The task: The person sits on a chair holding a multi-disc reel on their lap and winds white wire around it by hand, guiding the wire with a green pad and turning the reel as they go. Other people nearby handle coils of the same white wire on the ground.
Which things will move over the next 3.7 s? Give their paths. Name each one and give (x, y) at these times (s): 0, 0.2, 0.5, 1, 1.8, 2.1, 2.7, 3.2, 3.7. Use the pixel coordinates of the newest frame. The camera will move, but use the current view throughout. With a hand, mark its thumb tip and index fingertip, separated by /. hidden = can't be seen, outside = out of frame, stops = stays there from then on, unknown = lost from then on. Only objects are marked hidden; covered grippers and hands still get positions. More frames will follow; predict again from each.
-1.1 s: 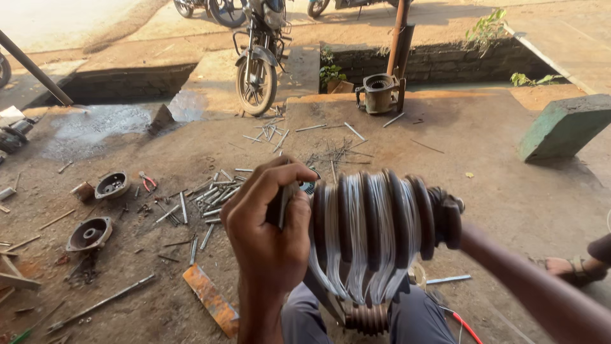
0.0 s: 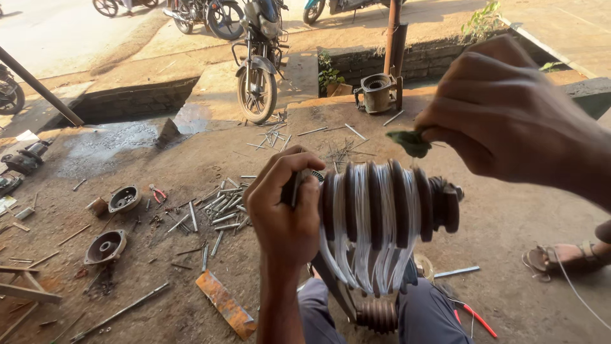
multi-disc winding reel with white wire coils: (372, 218) (371, 208) (373, 215) (371, 202) (369, 212) (352, 208) (365, 201) (367, 212) (330, 222)
small green pad: (411, 142) (414, 179) (418, 229) (424, 299) hidden hidden (440, 268) (398, 296) (379, 309)
white wire strand: (576, 290) (521, 264) (473, 229) (480, 239) (493, 259) (552, 327) hidden hidden outside
left hand: (306, 175)/(317, 162) (302, 176)/(311, 164) (305, 178)/(315, 167) (305, 163)/(316, 153) (297, 175)/(309, 165) (286, 174)/(295, 163) (297, 161)/(309, 153) (298, 180)/(308, 171) (267, 195)/(271, 176)
right hand: (421, 147)/(425, 145) (401, 182)/(402, 176) (402, 265)/(398, 258) (433, 301)/(427, 290) (392, 224)/(389, 218) (396, 271)/(396, 267) (441, 268)/(429, 263) (396, 189)/(394, 181) (384, 313)/(377, 308)

